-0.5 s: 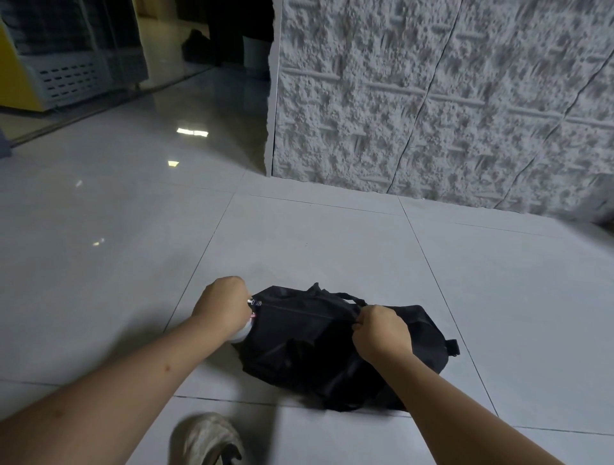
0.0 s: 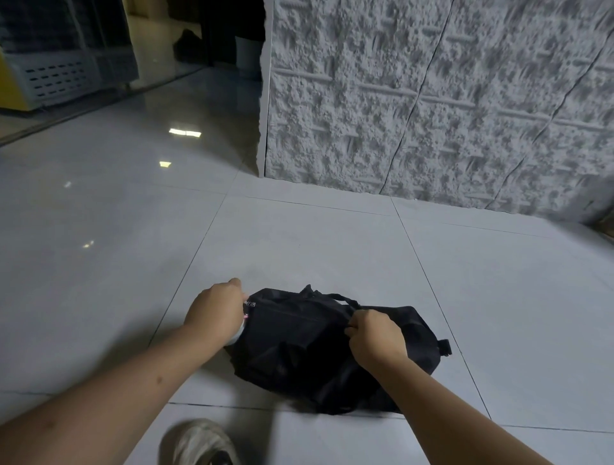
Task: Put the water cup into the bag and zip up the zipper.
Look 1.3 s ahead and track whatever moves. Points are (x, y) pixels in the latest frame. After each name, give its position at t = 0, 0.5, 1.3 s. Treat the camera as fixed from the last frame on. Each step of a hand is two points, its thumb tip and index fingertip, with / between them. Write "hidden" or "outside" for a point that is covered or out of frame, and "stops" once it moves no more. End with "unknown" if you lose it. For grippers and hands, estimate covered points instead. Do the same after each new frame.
left hand: (238, 296)/(232, 299) (274, 324)/(269, 304) (310, 326)/(308, 294)
right hand: (353, 325)/(354, 330) (351, 322)/(353, 327) (363, 328)/(377, 301)

